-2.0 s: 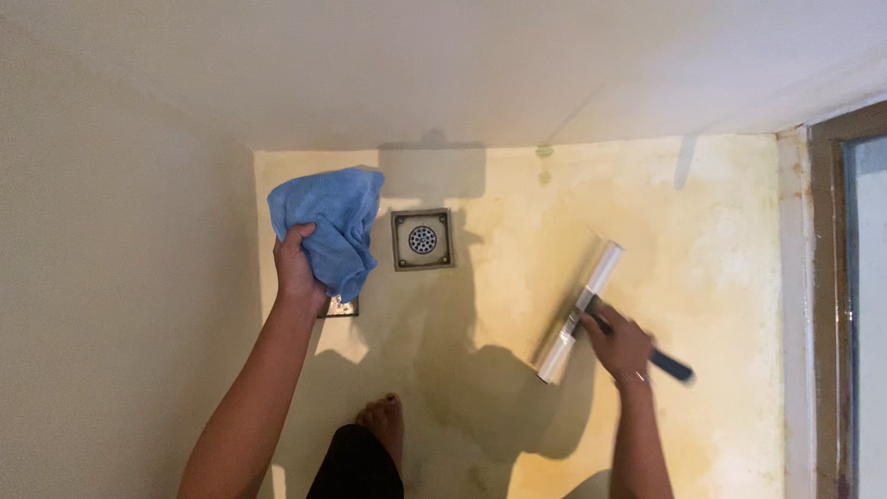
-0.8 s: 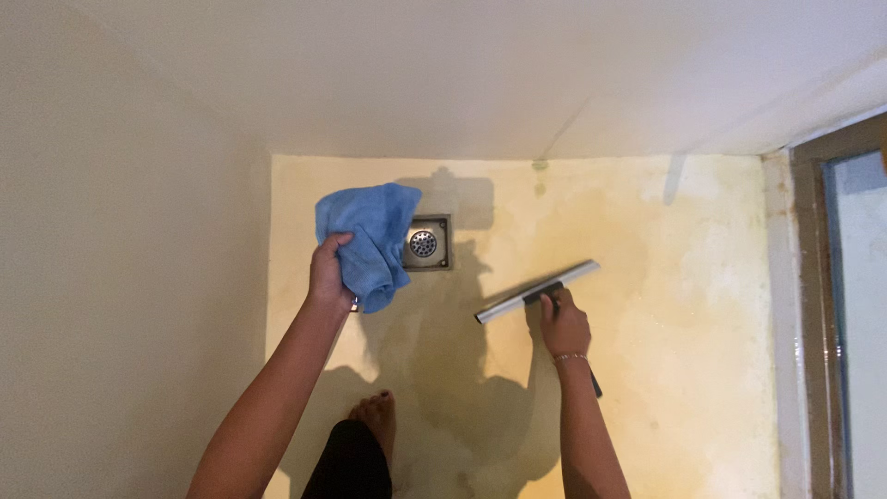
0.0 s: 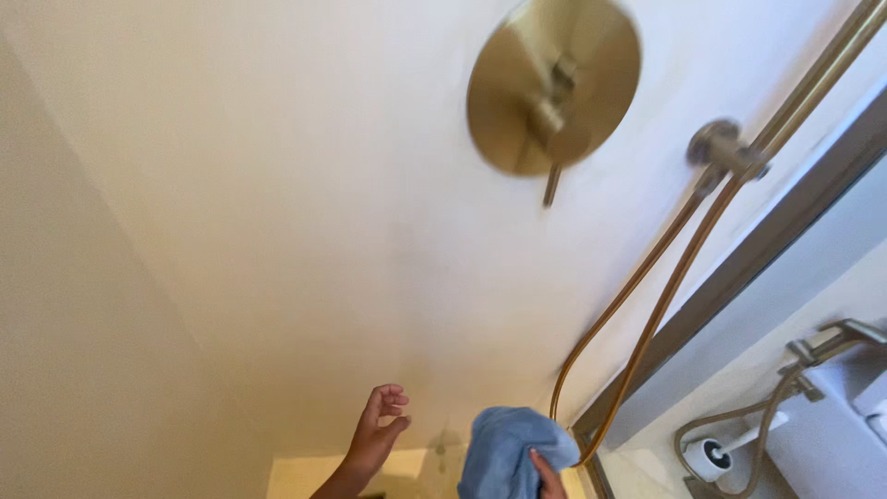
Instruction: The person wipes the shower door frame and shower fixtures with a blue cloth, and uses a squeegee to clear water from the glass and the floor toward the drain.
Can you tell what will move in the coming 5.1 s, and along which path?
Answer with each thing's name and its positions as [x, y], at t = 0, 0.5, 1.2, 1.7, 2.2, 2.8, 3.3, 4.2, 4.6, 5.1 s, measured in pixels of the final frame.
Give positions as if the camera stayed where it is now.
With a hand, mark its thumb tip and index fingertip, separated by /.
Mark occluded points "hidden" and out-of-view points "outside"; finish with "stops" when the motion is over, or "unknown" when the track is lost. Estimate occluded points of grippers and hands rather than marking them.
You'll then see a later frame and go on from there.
blue cloth: [510, 452] [620, 125] [596, 256] [435, 275] [485, 200] [544, 199] outside outside outside outside
left hand: [408, 420]/[402, 394] [452, 312]/[452, 304] [433, 296]/[432, 288] [371, 301]/[369, 292] [385, 251]/[381, 237] outside outside outside outside outside
right hand: [538, 427]/[535, 405] [618, 160]/[634, 109] [540, 276]/[539, 254] [415, 262]/[419, 250] [452, 180]/[455, 169] [647, 161]/[656, 150] outside outside outside outside

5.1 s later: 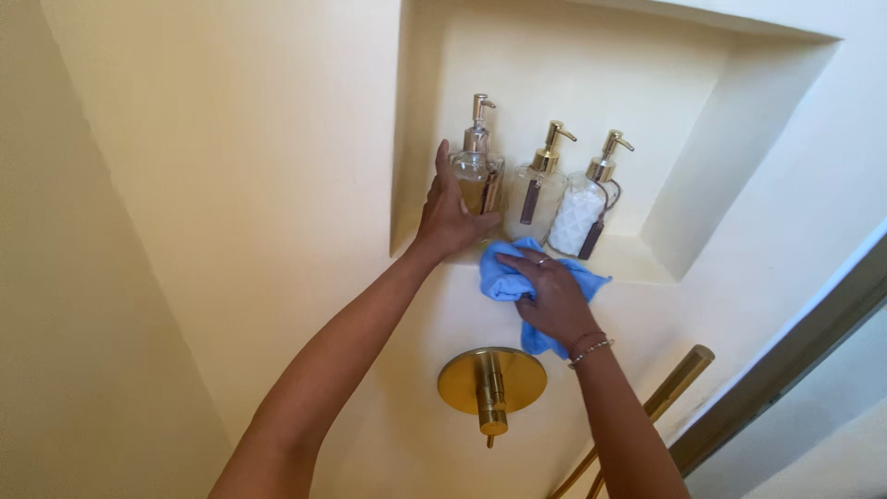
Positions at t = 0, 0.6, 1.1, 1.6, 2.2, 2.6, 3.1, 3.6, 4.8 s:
blue cloth: [527, 287] [573, 321] [680, 364] [669, 396] [625, 453] [615, 462] outside outside [605, 440]
amber shower gel pump bottle: [475, 180] [477, 191] [494, 196] [494, 222] hidden hidden hidden hidden hidden
gold shower hose: [582, 482] [582, 482] [582, 482] [582, 482] [582, 482] [582, 482] outside outside outside
left hand: [496, 221]/[438, 141] [501, 236]/[452, 155] [524, 236]/[460, 166] [579, 389]/[552, 357] [576, 479]/[556, 448] [580, 476]/[564, 447] outside/[612, 480] outside outside
right hand: [524, 298]/[499, 257] [575, 334]/[568, 300] [672, 361]/[729, 350] [656, 382]/[699, 387] [613, 432]/[633, 430] [609, 450]/[620, 444] outside outside [606, 423]/[616, 408]

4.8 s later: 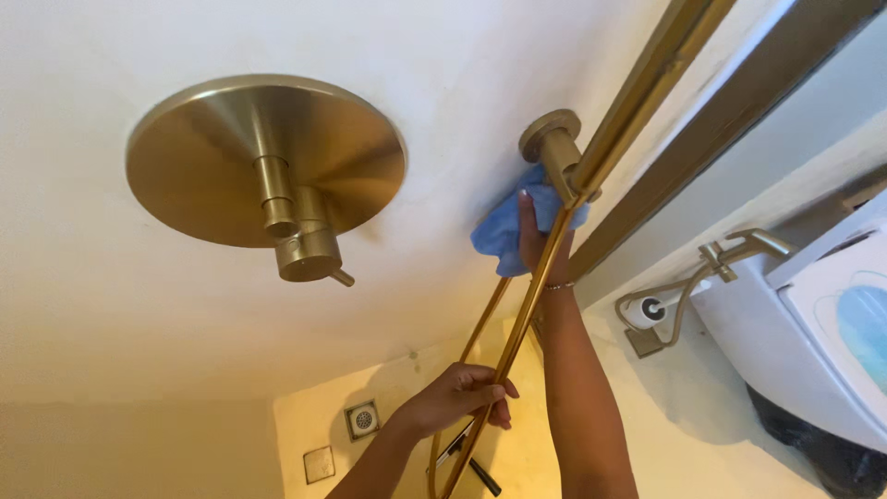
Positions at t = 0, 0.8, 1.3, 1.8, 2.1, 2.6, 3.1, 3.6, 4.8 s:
blue cloth: [516, 226] [526, 415] outside outside outside outside outside outside [679, 415]
gold shower hose: [493, 388] [513, 417] [523, 496] outside outside outside outside outside outside
left hand: [501, 387]/[511, 397] [536, 381]/[534, 384] [497, 307]/[491, 306] [538, 477]/[528, 480] [488, 450]/[483, 464] [456, 406]/[455, 423] outside/[505, 460] outside outside
right hand: [514, 204]/[527, 179] [500, 389]/[509, 374] outside/[525, 481] outside outside outside outside outside [673, 425]/[667, 419]

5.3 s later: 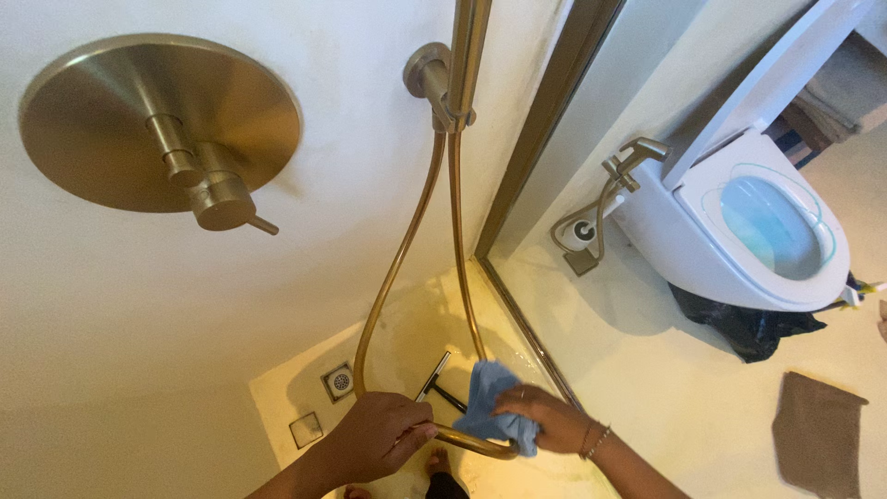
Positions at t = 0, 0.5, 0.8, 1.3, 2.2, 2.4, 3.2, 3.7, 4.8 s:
blue cloth: [493, 405] [527, 382] [561, 313] outside [443, 345] [394, 359] [354, 339] [366, 340] [390, 355]
square metal drain cover: [306, 430] [306, 430] [306, 430] [306, 430] [306, 430] [306, 430] [308, 413] [308, 399] [281, 417]
gold shower hose: [457, 439] [442, 450] [464, 458] [415, 265] [415, 265] [415, 265] hidden hidden hidden
left hand: [435, 431]/[419, 436] [415, 448]/[401, 454] [428, 446]/[431, 444] [444, 375]/[445, 351] [300, 464]/[254, 470] [309, 437]/[261, 441] [306, 404]/[296, 410] [280, 399]/[294, 390] [254, 425]/[261, 401]
right hand: [526, 433]/[492, 417] [528, 402]/[515, 390] [586, 313]/[577, 281] outside [435, 328]/[442, 316] [390, 350]/[390, 343] [351, 334]/[348, 326] [362, 330]/[360, 323] [383, 349]/[386, 348]

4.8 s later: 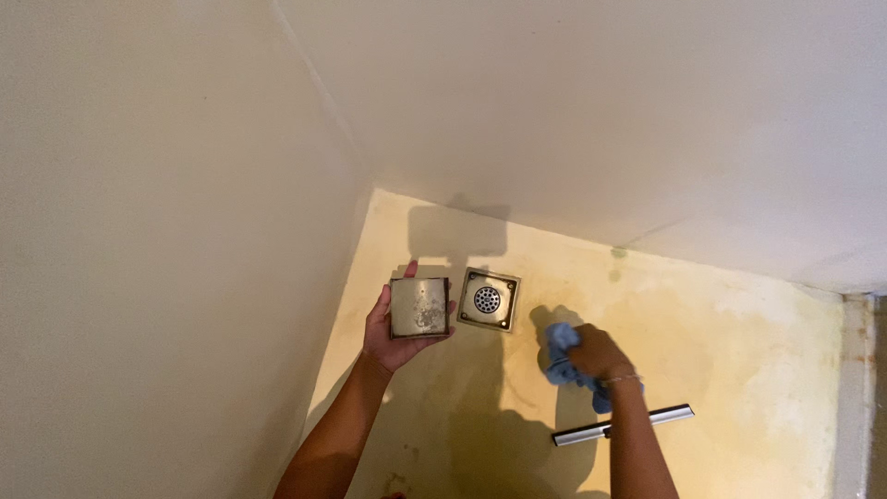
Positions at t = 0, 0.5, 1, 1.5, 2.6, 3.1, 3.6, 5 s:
blue cloth: [568, 360] [512, 326] [520, 339] [573, 339] [524, 334] [488, 340] [479, 328] [594, 382]
square metal drain cover: [419, 306] [416, 314] [415, 317] [412, 314] [423, 317] [462, 322] [463, 324] [491, 308]
left hand: [384, 282]/[415, 262] [383, 289]/[414, 270] [386, 294]/[414, 274] [380, 290]/[408, 271] [394, 295]/[423, 275] [450, 297]/[476, 285] [452, 298]/[474, 287] [513, 314]/[492, 284]
right hand: [569, 347]/[568, 347] [481, 321]/[482, 298] [480, 321]/[486, 315] [570, 309]/[573, 293] [486, 322]/[489, 317] [491, 347]/[490, 321] [477, 348]/[475, 307] [618, 377]/[621, 356]

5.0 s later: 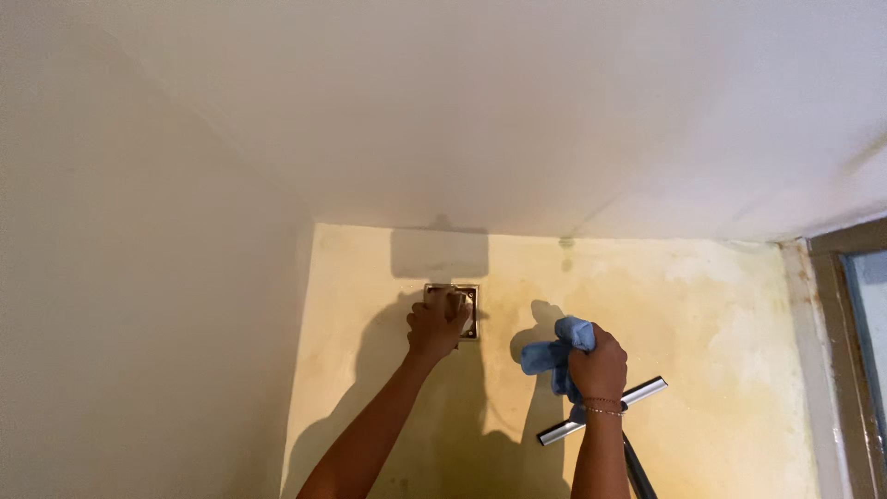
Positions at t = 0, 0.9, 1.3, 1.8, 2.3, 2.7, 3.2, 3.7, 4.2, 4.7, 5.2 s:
blue cloth: [559, 358] [459, 347] [496, 349] [546, 360] [581, 381] [654, 369] [543, 366] [533, 336] outside hidden hidden
black-handled squeegee: [614, 413] [614, 413] [614, 413] [614, 413] [614, 413] [614, 413] [614, 413] [628, 408] outside hidden hidden
left hand: [469, 311]/[445, 287] [457, 277]/[472, 276] [454, 277]/[467, 293] [470, 301]/[444, 282] [462, 308]/[431, 289] [464, 304]/[431, 286] [550, 357]/[556, 321] [527, 306]/[520, 291] outside unknown
right hand: [580, 347]/[578, 326] [457, 351]/[458, 323] [479, 369]/[470, 359] [559, 350]/[553, 333] [587, 370]/[586, 354] [670, 365]/[678, 355] [581, 378]/[597, 365] [604, 425]/[607, 438] outside unknown

